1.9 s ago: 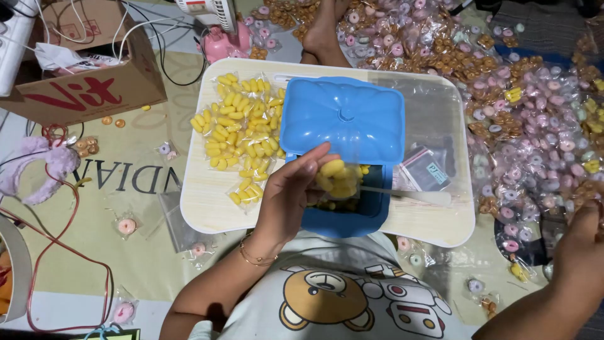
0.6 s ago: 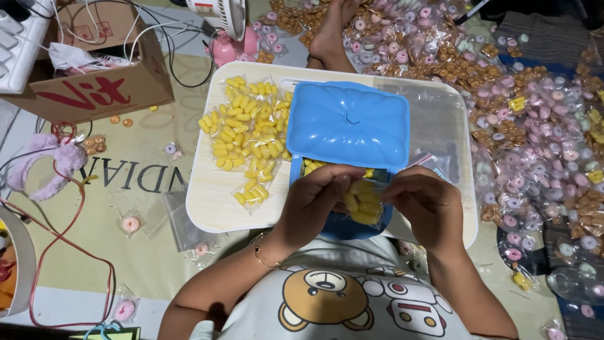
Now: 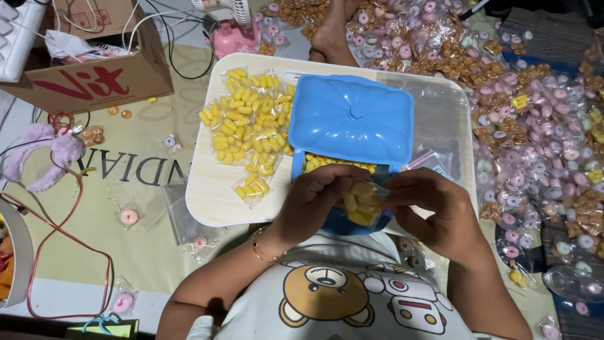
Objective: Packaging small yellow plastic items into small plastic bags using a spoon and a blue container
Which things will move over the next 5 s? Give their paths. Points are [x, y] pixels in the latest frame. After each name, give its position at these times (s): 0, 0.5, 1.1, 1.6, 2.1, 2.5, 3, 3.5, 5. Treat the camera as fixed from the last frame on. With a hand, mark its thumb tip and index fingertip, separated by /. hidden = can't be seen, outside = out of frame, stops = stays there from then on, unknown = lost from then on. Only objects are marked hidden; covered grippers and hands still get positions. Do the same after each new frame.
small clear bag of yellow pieces: [363, 202] [371, 194] [368, 192] [367, 195] [377, 193] [259, 126] hidden hidden hidden
left hand: [348, 177]/[365, 171] [344, 180]/[364, 157] [365, 199]/[374, 175] [355, 184]/[371, 171] [321, 175]/[360, 170] [245, 139]/[246, 123] [238, 127]/[234, 125] [219, 135]/[110, 113] [412, 201]/[410, 176]
right hand: [396, 200]/[386, 200] [381, 208]/[385, 177] [398, 189]/[395, 193] [381, 198]/[385, 188] [395, 199]/[400, 204] [503, 240]/[505, 226] [594, 255]/outside [568, 201]/outside [439, 209]/[425, 209]

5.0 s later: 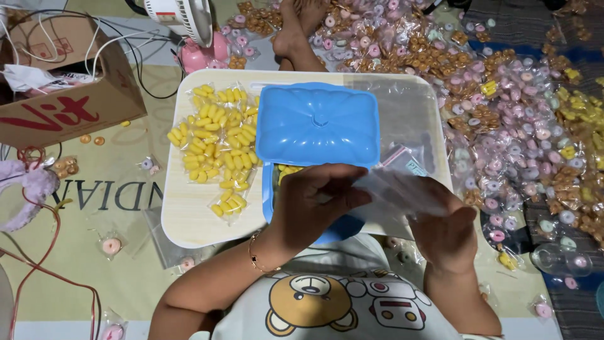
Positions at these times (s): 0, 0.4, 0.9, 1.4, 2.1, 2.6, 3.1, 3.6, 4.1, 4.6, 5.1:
small clear zip bag: [382, 194] [375, 203] [284, 169] [308, 181] [330, 197] [325, 207] [290, 180] [251, 178] [275, 163] [297, 182] [293, 180]
white plastic spoon: [357, 192] [357, 192] [357, 192] [357, 192] [357, 192] [357, 192] [357, 192] [363, 195] [354, 195] [360, 183] [382, 183]
empty clear zip bags: [415, 192] [418, 187] [417, 163] hidden hidden hidden hidden hidden hidden hidden hidden
left hand: [370, 200]/[365, 176] [354, 194]/[355, 181] [277, 173]/[262, 149] [303, 186]/[299, 178] [334, 213]/[321, 194] [291, 201]/[322, 163] [276, 188]/[276, 184] [249, 182]/[242, 174] [254, 174]/[258, 164] [276, 187]/[278, 182] [276, 188]/[279, 184]
right hand: [400, 205]/[389, 205] [379, 192]/[387, 186] [426, 166]/[426, 152] [469, 159]/[463, 142] [347, 188]/[338, 184] [364, 196]/[352, 204] [441, 174]/[454, 159] [386, 208]/[388, 198] [359, 207]/[357, 207] [387, 167]/[375, 179] [425, 169]/[415, 177]

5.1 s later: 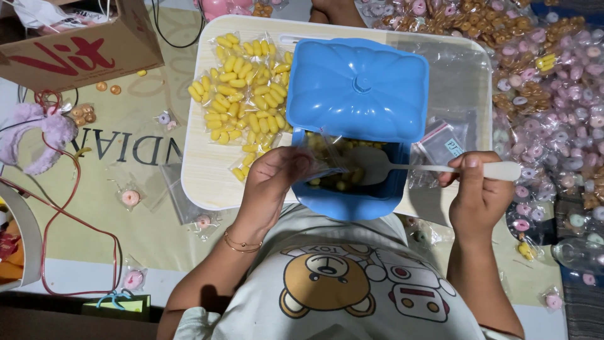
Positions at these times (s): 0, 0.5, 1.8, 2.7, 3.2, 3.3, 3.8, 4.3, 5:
small clear zip bag: [323, 156] [322, 155] [320, 148] hidden hidden hidden hidden [325, 137] [332, 138]
white plastic spoon: [420, 167] [424, 169] [472, 151] [459, 170] [455, 172] [439, 171] [463, 164] [519, 167] [391, 165]
yellow plastic piece: hidden [352, 177] [368, 167] hidden hidden hidden hidden hidden hidden
left hand: [304, 163]/[307, 159] [304, 162]/[308, 156] [307, 156]/[304, 141] [341, 159]/[349, 135] [331, 156]/[333, 141] [338, 162]/[336, 147] [330, 157]/[346, 140] [290, 149]/[302, 126] [302, 155]/[312, 135]
right hand: [473, 157]/[459, 165] [478, 154]/[462, 163] [560, 129]/[542, 144] [564, 197]/[520, 185] [554, 196]/[516, 186] [534, 190]/[510, 181] [563, 181]/[529, 173] outside/[584, 207] [422, 177]/[413, 180]

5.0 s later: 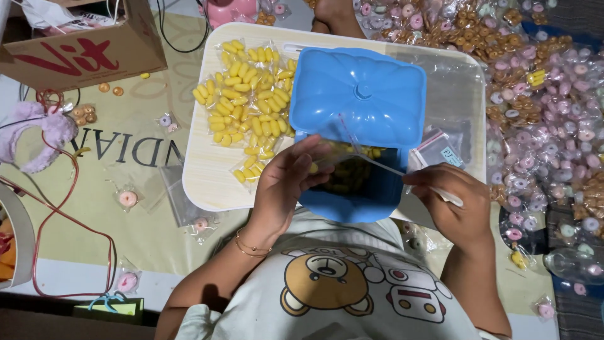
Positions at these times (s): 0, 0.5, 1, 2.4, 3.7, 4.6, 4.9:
small clear zip bag: [335, 144] [338, 146] [339, 146] [352, 157] [343, 150] stops
white plastic spoon: [392, 170] [402, 162] [409, 167] [487, 156] [458, 193] [403, 170] [409, 176]
left hand: [306, 159]/[315, 139] [306, 157]/[315, 137] [308, 157]/[315, 137] [334, 162]/[345, 141] [316, 154]/[328, 137] stops
right hand: [421, 183]/[412, 185] [444, 149]/[427, 158] [450, 148]/[437, 160] [589, 156]/[562, 167] [525, 210]/[508, 201] [440, 166]/[424, 177] [454, 163]/[438, 173]

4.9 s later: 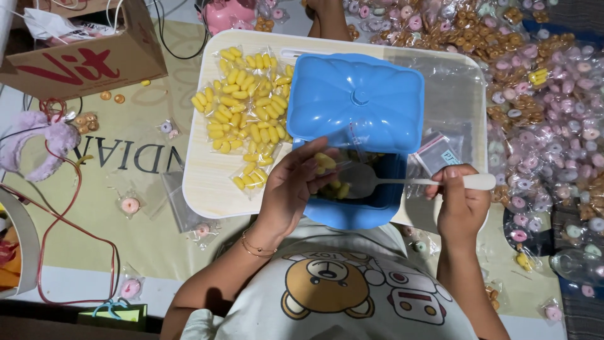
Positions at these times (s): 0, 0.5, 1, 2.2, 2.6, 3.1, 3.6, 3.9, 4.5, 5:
small clear zip bag: [338, 153] [338, 153] [338, 152] [328, 151] [327, 156] [322, 161] [320, 161] [329, 161] stops
white plastic spoon: [408, 181] [408, 183] [408, 178] [461, 170] [466, 174] [450, 178] [446, 180] [481, 173] [418, 185] [393, 177]
yellow plastic piece: hidden [343, 190] [340, 176] [330, 144] [325, 153] [313, 156] [306, 157] hidden hidden hidden
left hand: [314, 162]/[322, 141] [314, 162]/[322, 140] [315, 163]/[323, 140] [324, 169]/[322, 137] [324, 164]/[326, 145] [324, 166]/[330, 143] [319, 162]/[328, 142] [312, 159]/[326, 144] stops
right hand: [453, 168]/[437, 177] [452, 165]/[441, 175] [455, 164]/[441, 174] [530, 180]/[513, 188] [544, 191]/[527, 192] [520, 196]/[497, 196] [522, 208]/[494, 198] [578, 208]/[549, 200] [460, 200]/[448, 196] [432, 165]/[417, 177]

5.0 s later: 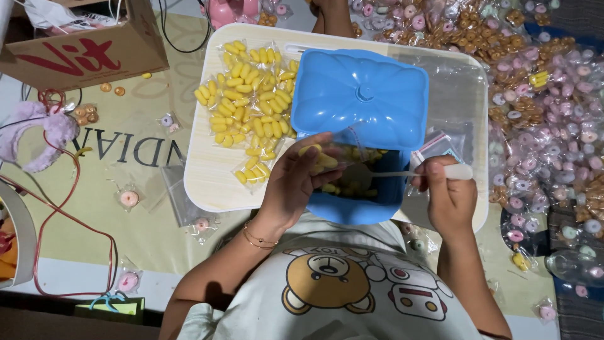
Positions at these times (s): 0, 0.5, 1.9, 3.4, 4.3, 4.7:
small clear zip bag: [333, 151] [332, 152] [326, 150] [323, 150] [312, 151] [314, 150]
white plastic spoon: [396, 174] [416, 170] [444, 181] [448, 180] [428, 177] [429, 179]
yellow plastic piece: hidden hidden [365, 189] [379, 188] [380, 171] [374, 178]
left hand: [313, 149]/[326, 136] [314, 151]/[327, 138] [307, 148]/[320, 133] [304, 150]/[314, 135] [295, 148]/[304, 133] [296, 149]/[305, 134]
right hand: [435, 162]/[420, 174] [466, 161]/[450, 168] [502, 164]/[482, 175] [503, 166]/[481, 182] [483, 165]/[464, 180] [482, 166]/[462, 181]

